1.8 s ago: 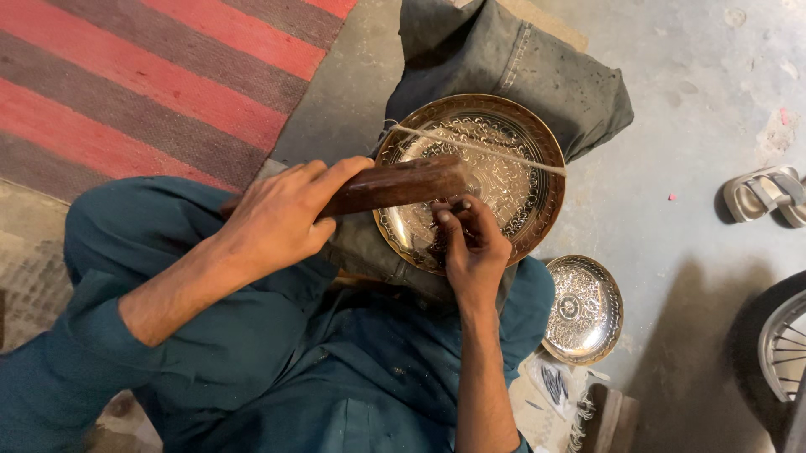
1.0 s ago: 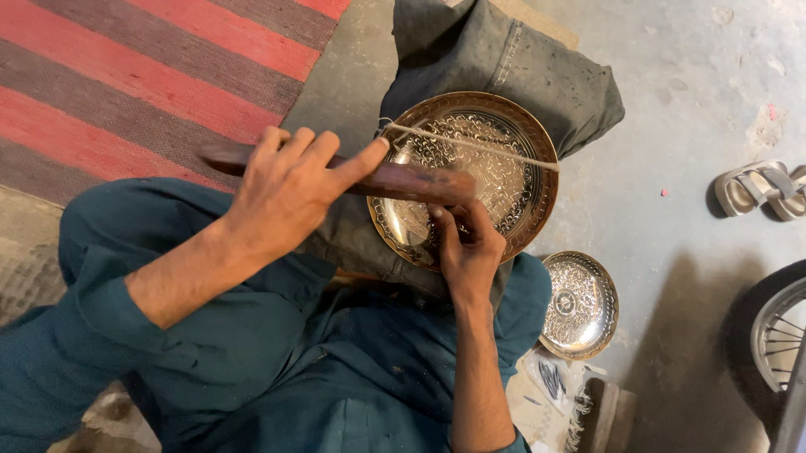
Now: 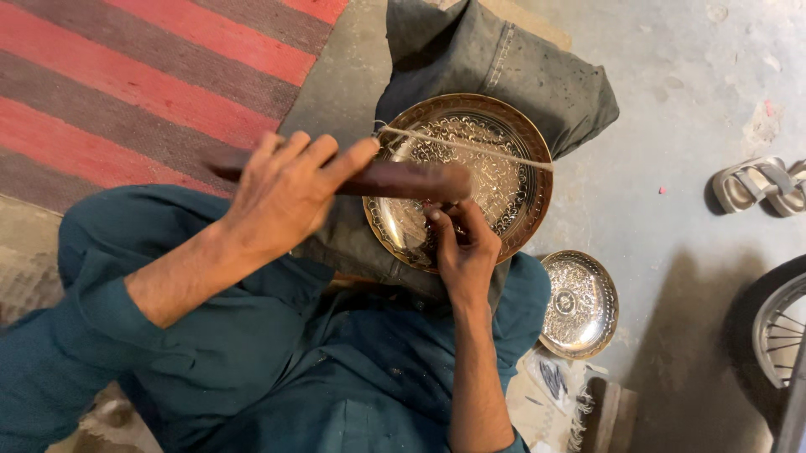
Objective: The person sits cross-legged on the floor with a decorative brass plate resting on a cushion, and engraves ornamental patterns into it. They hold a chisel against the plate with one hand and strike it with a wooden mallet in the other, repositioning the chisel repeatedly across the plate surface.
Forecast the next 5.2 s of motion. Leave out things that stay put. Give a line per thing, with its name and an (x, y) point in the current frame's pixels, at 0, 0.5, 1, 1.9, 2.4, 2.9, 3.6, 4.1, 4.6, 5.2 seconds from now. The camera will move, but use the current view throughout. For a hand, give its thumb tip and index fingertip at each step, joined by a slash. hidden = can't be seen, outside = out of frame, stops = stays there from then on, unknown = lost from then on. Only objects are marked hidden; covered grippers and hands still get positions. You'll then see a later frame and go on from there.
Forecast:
wooden mallet stick: (340, 176) (333, 174) (344, 187) (336, 186) (349, 183) (335, 180) (342, 182) (343, 185) (331, 175) (353, 197)
left hand: (329, 177)/(369, 141) (315, 168)/(372, 140) (321, 218)/(343, 157) (323, 185)/(377, 149) (333, 210)/(367, 147) (323, 178)/(377, 147) (331, 185)/(377, 150) (328, 193)/(373, 151) (317, 171)/(373, 143) (325, 226)/(358, 167)
right hand: (436, 210)/(440, 198) (438, 211)/(442, 200) (438, 219)/(441, 201) (434, 221)/(439, 203) (435, 218)/(445, 199) (436, 218)/(446, 202) (437, 218)/(445, 200) (435, 218)/(440, 200) (433, 218)/(438, 199) (440, 229)/(446, 219)

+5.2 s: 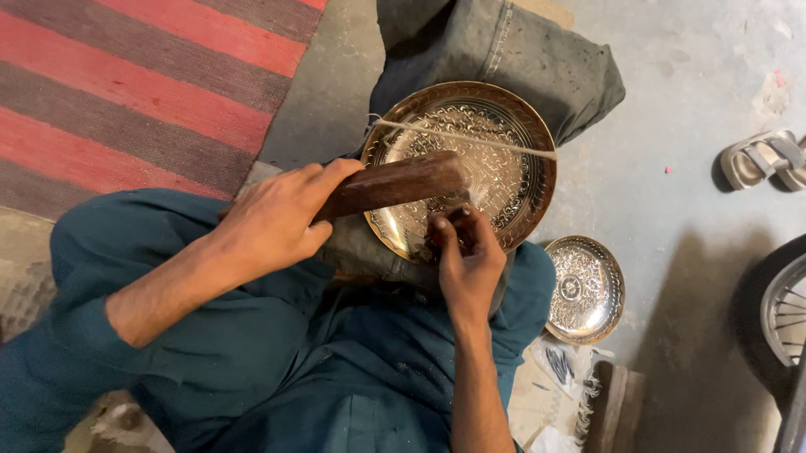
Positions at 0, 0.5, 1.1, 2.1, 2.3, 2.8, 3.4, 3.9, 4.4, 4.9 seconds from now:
wooden mallet stick: (350, 193) (339, 169) (320, 140) (370, 166) (371, 163) (337, 165) (336, 159) (337, 171) (336, 217) (358, 160)
small metal chisel: (457, 215) (454, 219) (452, 216) (452, 216) (452, 216) (451, 220) (450, 217) (465, 213) (440, 208) (438, 205)
left hand: (323, 224)/(355, 162) (326, 178)/(380, 132) (338, 152)/(388, 128) (346, 179)/(399, 128) (350, 180)/(396, 128) (335, 166)/(384, 139) (333, 157)/(393, 134) (320, 196)/(358, 139) (318, 256)/(344, 186) (332, 202)/(356, 132)
right hand: (442, 221)/(447, 210) (441, 224)/(452, 206) (439, 222)/(450, 207) (441, 220)/(451, 209) (441, 221)/(453, 207) (440, 219)/(448, 206) (438, 221)/(451, 202) (453, 217)/(458, 199) (430, 215)/(435, 197) (428, 214)/(439, 193)

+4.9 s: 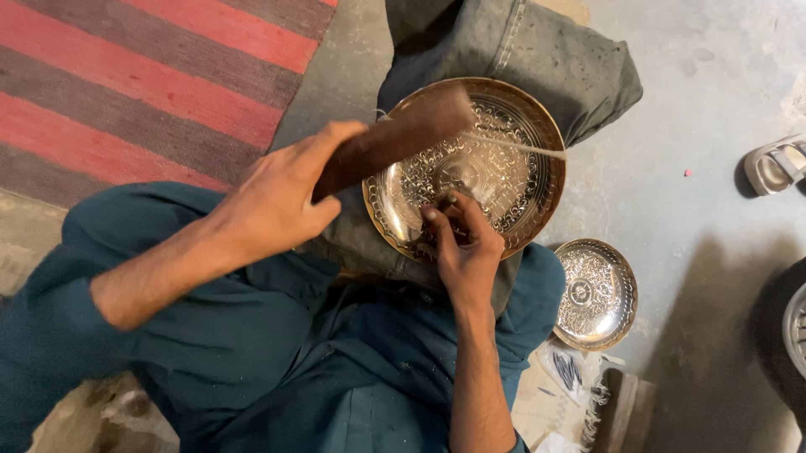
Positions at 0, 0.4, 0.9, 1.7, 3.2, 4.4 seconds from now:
wooden mallet stick: (363, 156) (353, 166) (340, 166) (349, 161) (264, 397) (288, 349)
small metal chisel: (445, 204) (444, 205) (444, 206) (444, 208) (566, 256) (512, 268)
left hand: (336, 197)/(361, 127) (326, 198)/(366, 128) (316, 168)/(365, 132) (317, 176)/(367, 135) (268, 400)/(281, 348) (372, 159)/(368, 146)
right hand: (434, 212)/(446, 192) (433, 213)/(442, 195) (432, 213)/(442, 194) (435, 214)/(441, 194) (583, 258)/(588, 247) (508, 269)/(511, 256)

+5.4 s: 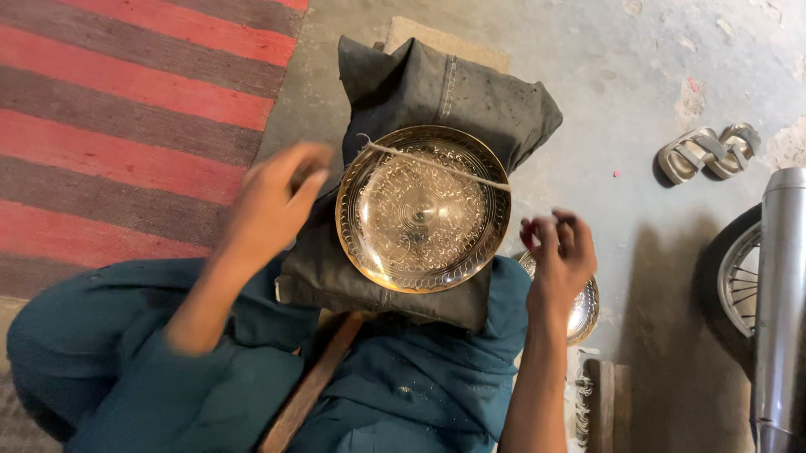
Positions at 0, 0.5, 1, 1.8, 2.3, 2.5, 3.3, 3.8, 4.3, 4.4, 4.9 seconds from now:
wooden mallet stick: (310, 385) (311, 371) (291, 274) (338, 211) (367, 217) (357, 210) (373, 210) (353, 214) (385, 216) (354, 215) (373, 215)
small metal chisel: (539, 226) (447, 248) (435, 239) (433, 244) (436, 237) (437, 237) (438, 237) (434, 242) stops
left hand: (320, 178)/(322, 159) (310, 396)/(303, 358) (277, 319)/(289, 284) (317, 204)/(375, 179) (318, 242)/(364, 178) (316, 223)/(370, 171) (338, 223)/(378, 171) (325, 208)/(379, 179) (333, 232)/(374, 168) (316, 208)/(375, 179) (320, 215)/(374, 167)
right hand: (543, 225)/(551, 214) (445, 251)/(449, 239) (429, 247)/(434, 230) (423, 246)/(428, 231) (429, 242)/(439, 225) stops

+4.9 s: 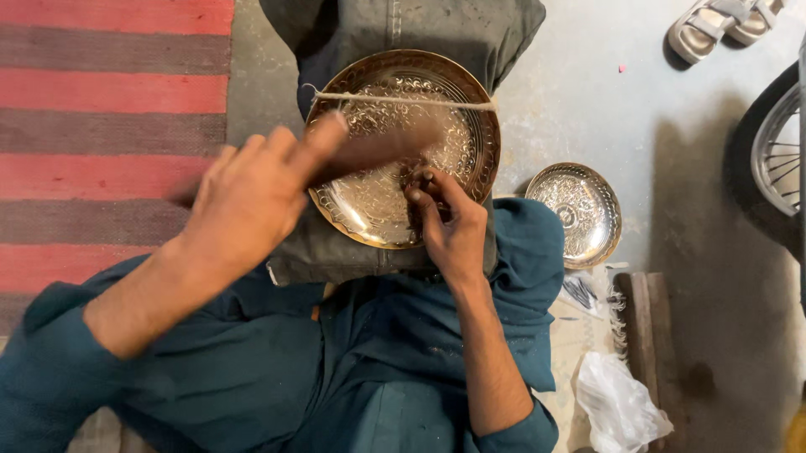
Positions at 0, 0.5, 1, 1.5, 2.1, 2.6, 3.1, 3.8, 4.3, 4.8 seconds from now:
wooden mallet stick: (310, 165) (323, 191) (325, 161) (327, 151) (334, 164) (315, 164) (348, 152) (309, 161) (311, 222) (305, 207)
small metal chisel: (423, 184) (441, 195) (437, 196) (439, 194) (439, 194) (441, 199) (441, 194) (439, 194) (419, 190) (415, 188)
left hand: (295, 187)/(336, 119) (304, 223)/(340, 147) (317, 172)/(373, 115) (305, 175)/(356, 113) (325, 169)/(377, 120) (327, 165)/(369, 126) (326, 183)/(362, 118) (314, 162)/(359, 123) (309, 259)/(311, 191) (290, 247)/(291, 181)
right hand: (418, 194)/(424, 171) (428, 200)/(435, 187) (424, 202)/(432, 187) (427, 200)/(436, 185) (427, 198)/(438, 186) (429, 199)/(437, 189) (429, 200)/(438, 187) (430, 201)/(439, 182) (413, 201)/(411, 181) (410, 200)/(408, 176)

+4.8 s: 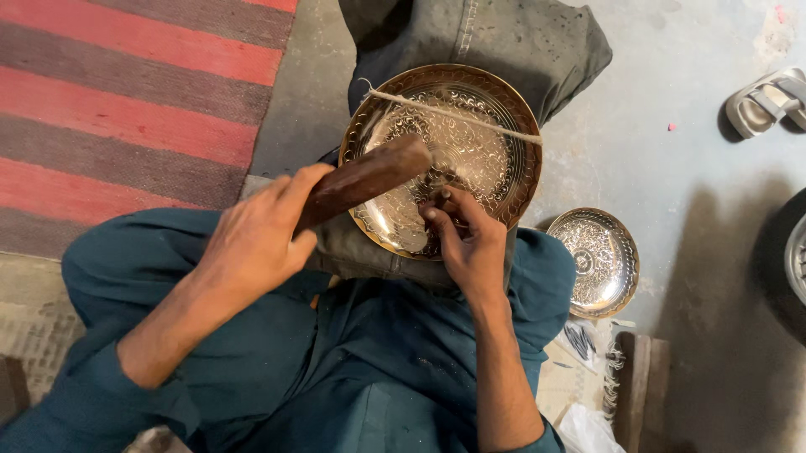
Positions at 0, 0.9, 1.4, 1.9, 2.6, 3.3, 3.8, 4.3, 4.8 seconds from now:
wooden mallet stick: (330, 196) (320, 197) (332, 188) (326, 194) (330, 190) (304, 196) (280, 401) (300, 383) (300, 383)
small metal chisel: (441, 201) (441, 204) (440, 201) (442, 205) (442, 198) (456, 196) (562, 211) (553, 169) (549, 206)
left hand: (307, 231)/(322, 168) (308, 191)/(356, 149) (315, 204)/(352, 148) (309, 195)/(356, 150) (310, 209)/(344, 147) (289, 210)/(321, 154) (278, 411)/(289, 361) (362, 215)/(348, 206) (362, 127)/(367, 103)
right hand: (433, 211)/(437, 188) (432, 211)/(438, 186) (430, 210)/(436, 187) (431, 209)/(435, 184) (433, 203)/(438, 179) (456, 194)/(457, 182) (570, 205)/(571, 192) (543, 166)/(540, 152) (537, 203)/(541, 188)

